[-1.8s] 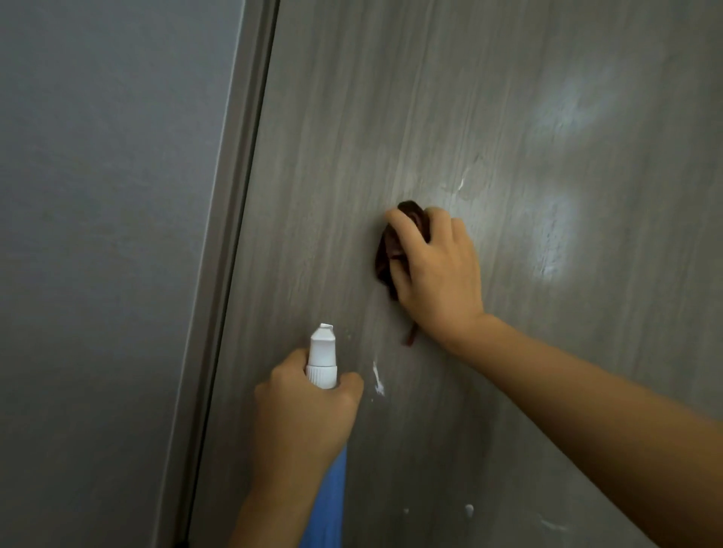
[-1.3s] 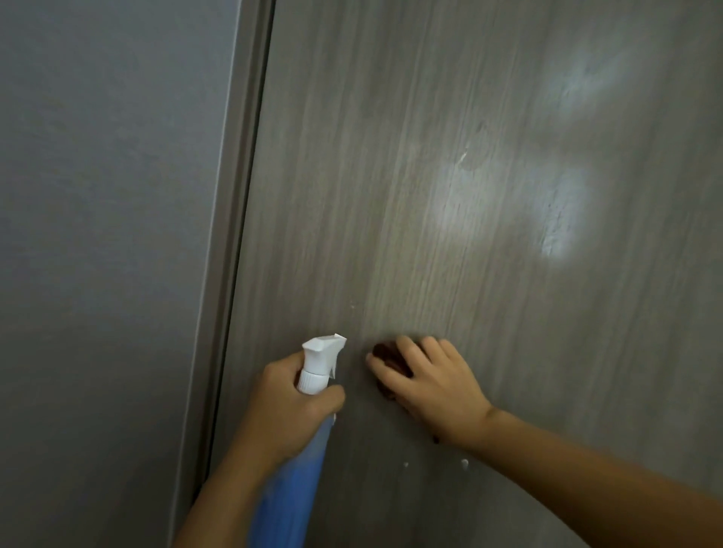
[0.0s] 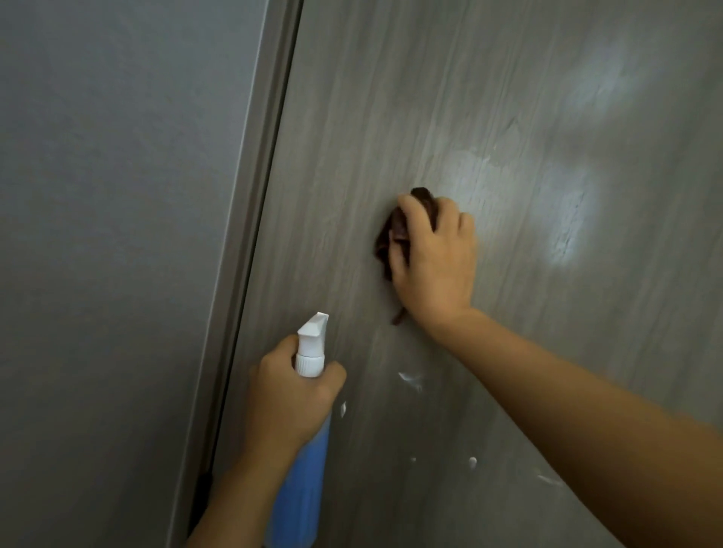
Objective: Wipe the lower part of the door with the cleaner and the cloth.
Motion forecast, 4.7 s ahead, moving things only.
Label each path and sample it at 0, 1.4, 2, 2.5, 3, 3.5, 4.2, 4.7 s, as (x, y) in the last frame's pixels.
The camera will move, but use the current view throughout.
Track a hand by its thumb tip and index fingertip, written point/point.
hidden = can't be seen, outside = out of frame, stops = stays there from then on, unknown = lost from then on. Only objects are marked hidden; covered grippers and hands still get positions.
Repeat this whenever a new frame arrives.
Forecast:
spray bottle of blue cleaner: (304, 435) (251, 444) (333, 487) (365, 478) (389, 497) (337, 505) (289, 503) (288, 492)
dark brown cloth: (408, 234) (375, 345) (494, 384) (520, 379) (520, 382) (501, 382) (411, 400) (435, 370)
left hand: (333, 369)/(317, 378) (282, 374)/(262, 386) (369, 424)/(354, 423) (399, 416)/(386, 401) (431, 436)/(406, 422) (381, 440)/(362, 435) (326, 438)/(313, 444) (325, 424)/(316, 429)
right hand: (397, 241)/(403, 201) (369, 346)/(358, 314) (487, 386)/(500, 347) (509, 383)/(527, 345) (507, 388)/(530, 347) (488, 380)/(528, 331) (394, 397)/(402, 360) (434, 373)/(438, 348)

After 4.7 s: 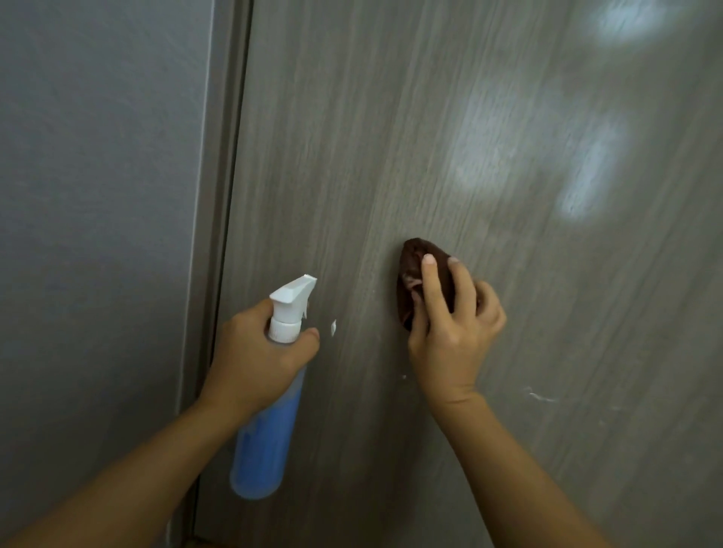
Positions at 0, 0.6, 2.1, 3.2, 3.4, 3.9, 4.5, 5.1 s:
spray bottle of blue cleaner: (273, 391) (263, 394) (256, 419) (306, 458) (310, 463) (357, 472) (419, 483) (505, 484)
dark brown cloth: (427, 284) (410, 297) (351, 361) (465, 281) (472, 285) (529, 276) (560, 290) outside
left hand: (312, 333)/(301, 334) (306, 336)/(287, 340) (302, 355)/(283, 358) (340, 392)/(326, 393) (354, 400)/(338, 397) (413, 418)/(398, 408) (476, 428)/(458, 407) (557, 440)/(528, 428)
right hand: (426, 287)/(431, 261) (393, 308)/(398, 269) (335, 375)/(326, 349) (443, 290)/(460, 256) (449, 295)/(466, 261) (507, 280)/(525, 248) (539, 294)/(556, 263) (708, 309)/outside

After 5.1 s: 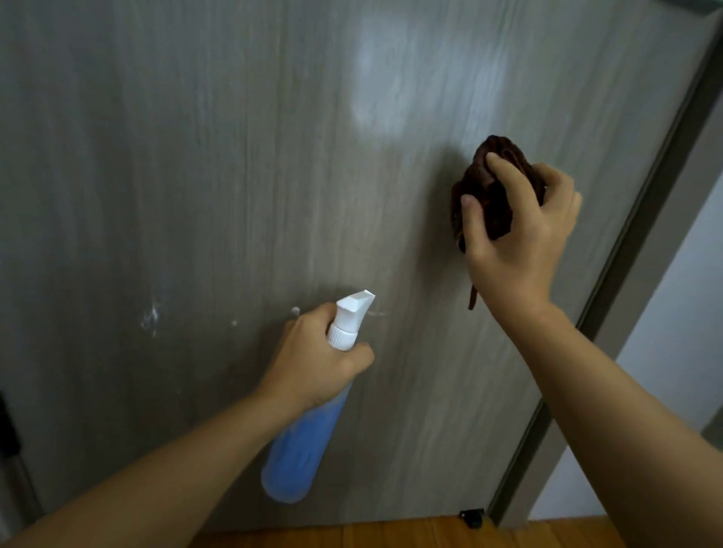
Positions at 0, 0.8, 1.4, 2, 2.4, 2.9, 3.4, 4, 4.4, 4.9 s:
spray bottle of blue cleaner: (317, 400) (370, 379) (342, 375) (394, 367) (397, 359) (387, 359) (426, 357) (515, 351) (495, 347) (484, 342)
dark brown cloth: (497, 194) (518, 234) (507, 225) (539, 227) (560, 227) (602, 191) (531, 301) (610, 281) (602, 209) (531, 310)
left hand: (363, 347)/(345, 343) (409, 320)/(388, 324) (388, 313)/(365, 311) (435, 312)/(413, 308) (438, 303)/(411, 300) (429, 300)/(403, 298) (467, 302)/(445, 299) (560, 299)/(542, 293) (531, 296)/(520, 290) (523, 289)/(503, 288)
right hand: (474, 197)/(494, 163) (497, 236)/(526, 207) (486, 229)/(504, 199) (516, 230)/(540, 198) (537, 232)/(555, 204) (580, 191)/(611, 159) (511, 307)/(526, 278) (602, 279)/(632, 254) (583, 209)/(608, 179) (514, 311)/(525, 289)

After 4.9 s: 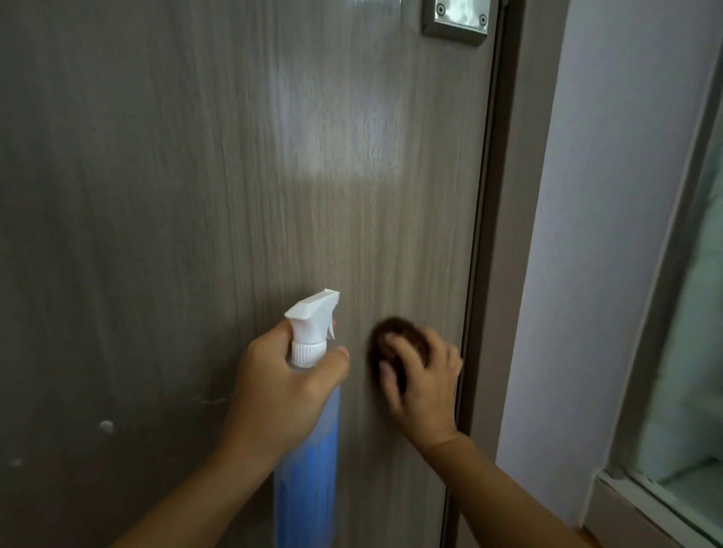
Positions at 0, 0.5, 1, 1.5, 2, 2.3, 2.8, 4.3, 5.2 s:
spray bottle of blue cleaner: (307, 429) (291, 437) (297, 447) (292, 464) (266, 466) (262, 487) (259, 506) (242, 538) outside
dark brown cloth: (401, 354) (386, 351) (423, 243) (413, 389) (420, 351) (427, 335) (366, 401) (385, 291) (335, 354)
left hand: (342, 354)/(334, 351) (326, 360)/(320, 344) (332, 371)/(331, 354) (328, 378)/(326, 361) (306, 382)/(304, 367) (300, 400)/(292, 392) (298, 414)/(291, 403) (269, 447)/(250, 466) (233, 460)/(219, 474)
right hand: (384, 359)/(391, 332) (372, 356)/(374, 328) (404, 249)/(414, 219) (396, 397)/(402, 368) (401, 359)/(415, 330) (408, 338)/(421, 311) (351, 418)/(342, 389) (366, 294)/(378, 263) (318, 360)/(319, 327)

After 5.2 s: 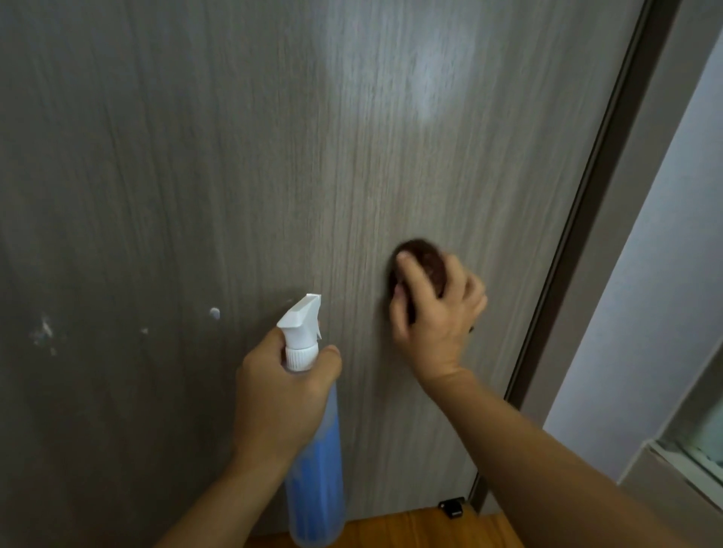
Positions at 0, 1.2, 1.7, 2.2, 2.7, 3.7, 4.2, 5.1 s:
spray bottle of blue cleaner: (310, 424) (310, 425) (322, 424) (347, 433) (353, 440) (331, 446) (305, 437) (268, 441)
dark brown cloth: (419, 279) (427, 269) (400, 320) (510, 336) (456, 353) (504, 312) (393, 334) (429, 289)
left hand: (330, 353)/(318, 363) (330, 355)/(319, 354) (342, 355)/(331, 357) (368, 364)/(354, 377) (379, 373)/(363, 382) (354, 377)/(338, 390) (326, 366)/(315, 372) (305, 372)/(285, 384)
right hand: (400, 283)/(407, 250) (402, 273)/(423, 242) (381, 324)/(392, 299) (500, 331)/(519, 314) (435, 358)/(458, 329) (480, 303)/(507, 288) (384, 347)/(386, 310) (407, 293)/(432, 262)

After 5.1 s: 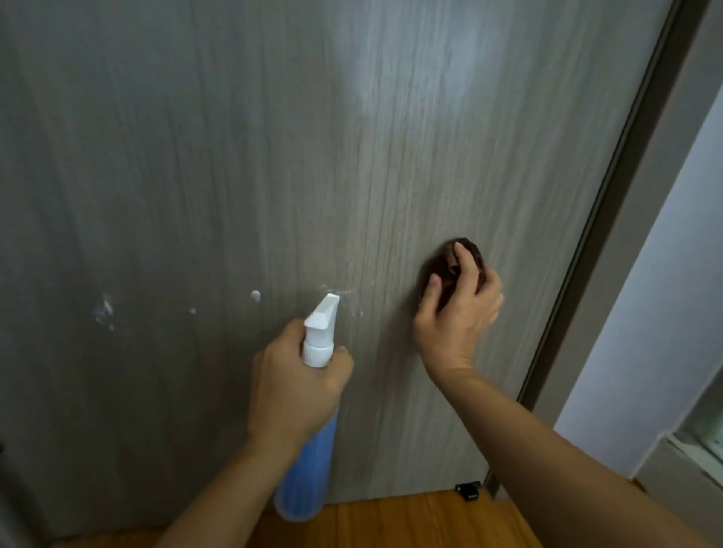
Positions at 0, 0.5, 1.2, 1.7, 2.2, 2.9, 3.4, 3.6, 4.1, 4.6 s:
spray bottle of blue cleaner: (310, 410) (240, 397) (220, 399) (224, 397) (220, 401) (223, 407) (220, 409) (226, 421) (231, 425) (170, 382)
dark brown cloth: (455, 276) (343, 293) (329, 309) (394, 271) (377, 263) (402, 292) (348, 299) (400, 254) (329, 279) (318, 256)
left hand: (342, 350)/(324, 359) (261, 325)/(251, 330) (236, 327)/(225, 338) (236, 327)/(225, 340) (232, 333)/(222, 341) (237, 341)/(228, 348) (232, 343)/(220, 354) (243, 352)/(232, 360) (255, 362)/(244, 370) (192, 313)/(182, 320)
right hand: (434, 279)/(458, 250) (321, 303)/(337, 263) (309, 319)/(320, 280) (365, 272)/(389, 242) (357, 268)/(371, 233) (382, 295)/(401, 261) (327, 308)/(338, 273) (374, 258)/(395, 227) (314, 289)/(318, 253) (295, 263)/(309, 226)

